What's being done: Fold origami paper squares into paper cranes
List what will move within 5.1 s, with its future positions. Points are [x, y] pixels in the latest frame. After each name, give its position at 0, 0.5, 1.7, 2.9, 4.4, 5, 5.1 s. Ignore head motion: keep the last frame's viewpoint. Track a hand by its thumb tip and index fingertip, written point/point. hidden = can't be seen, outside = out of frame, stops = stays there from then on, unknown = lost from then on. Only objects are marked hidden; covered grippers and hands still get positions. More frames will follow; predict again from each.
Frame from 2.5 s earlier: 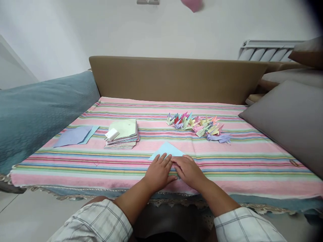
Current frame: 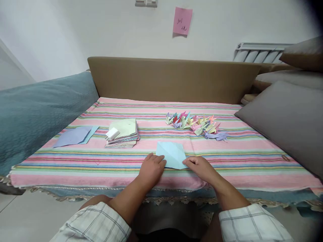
light blue origami paper: [172, 155] [169, 158] [166, 152] [165, 150] [167, 161] stops
left hand: [163, 164]/[167, 164] [153, 160]/[157, 161] [151, 156]/[149, 158] [175, 181]/[175, 161] [148, 162]/[154, 163] [149, 169]/[154, 156] [151, 168]/[155, 157]
right hand: [184, 160]/[188, 170] [192, 179]/[187, 166] [182, 156]/[184, 159] [175, 164]/[169, 157] [188, 161]/[180, 161] [185, 167]/[179, 158] [184, 167]/[179, 158]

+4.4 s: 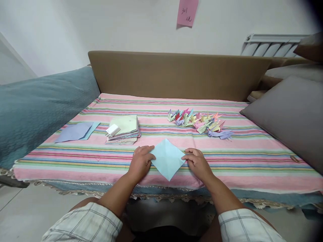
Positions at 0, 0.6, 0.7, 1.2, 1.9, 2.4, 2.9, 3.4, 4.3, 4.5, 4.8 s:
light blue origami paper: [168, 159] [167, 160] [167, 159] [167, 149] [169, 157] [168, 155] [167, 152] [170, 158] stops
left hand: [148, 159]/[155, 160] [149, 167]/[155, 153] [152, 166]/[155, 154] [153, 153]/[153, 154] [157, 147]/[153, 153] [163, 157]/[162, 154] [163, 158]/[158, 162] [163, 167]/[167, 158] [159, 165]/[164, 156] [162, 168]/[164, 154] [163, 164]/[166, 153]
right hand: [189, 159]/[181, 159] [186, 165]/[180, 156] [185, 166]/[180, 156] [184, 155]/[182, 155] [180, 156]/[179, 150] [171, 163]/[169, 157] [169, 159]/[168, 153] [172, 159]/[170, 156] [169, 163]/[169, 160] stops

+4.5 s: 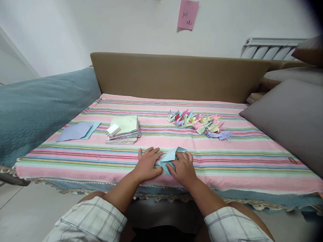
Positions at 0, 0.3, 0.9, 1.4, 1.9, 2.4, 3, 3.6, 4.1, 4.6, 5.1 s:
left hand: [161, 168]/[164, 154] [162, 164]/[165, 153] [162, 164]/[165, 154] [163, 164]/[165, 154] [161, 164]/[165, 151] [160, 167]/[169, 156] [167, 164]/[170, 153] [170, 173]/[168, 155] [166, 174]/[166, 163] [167, 174]/[165, 159] [166, 170]/[165, 159]
right hand: [167, 164]/[169, 161] [167, 164]/[168, 160] [190, 148]/[185, 140] [185, 152]/[178, 143] [180, 156]/[175, 145] [179, 155]/[171, 156] [174, 162]/[172, 158] [178, 163]/[175, 160] [177, 163]/[171, 161] [173, 172]/[172, 162] [173, 164]/[172, 162]

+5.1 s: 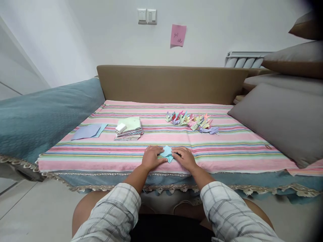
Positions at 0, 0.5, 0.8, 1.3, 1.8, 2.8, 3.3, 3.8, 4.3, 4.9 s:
left hand: [166, 159]/[165, 151] [159, 149]/[163, 145] [158, 146]/[163, 145] [161, 149]/[162, 147] [163, 151]/[164, 149] [165, 149]/[165, 147] [168, 160]/[167, 150] [166, 153]/[166, 151] [166, 153]/[167, 147] [167, 152]/[168, 147]
right hand: [172, 154]/[171, 153] [169, 154]/[169, 149] [171, 147]/[168, 147] [169, 151]/[168, 149] [169, 151]/[167, 147] [168, 152]/[167, 147] [169, 151]/[167, 147] [168, 151]/[167, 147] stops

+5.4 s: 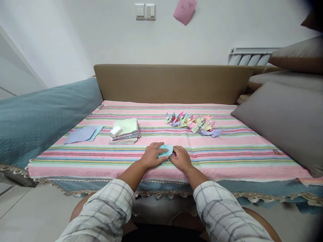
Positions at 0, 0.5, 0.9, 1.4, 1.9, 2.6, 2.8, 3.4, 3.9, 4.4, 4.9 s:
left hand: [167, 158]/[168, 151] [171, 157]/[171, 154] [170, 160]/[169, 154] [163, 160]/[162, 156] [162, 155]/[159, 155] [161, 157]/[157, 156] [159, 156]/[155, 156] [158, 165]/[163, 162] [164, 170]/[168, 161] stops
right hand: [170, 154]/[169, 153] [176, 147]/[174, 145] [173, 150]/[170, 150] [168, 158]/[169, 155] [169, 156]/[170, 158] [169, 158]/[171, 159] [168, 157]/[171, 159] [168, 157]/[171, 159] [172, 155]/[171, 156] [172, 155]/[173, 158] [174, 154]/[175, 157]

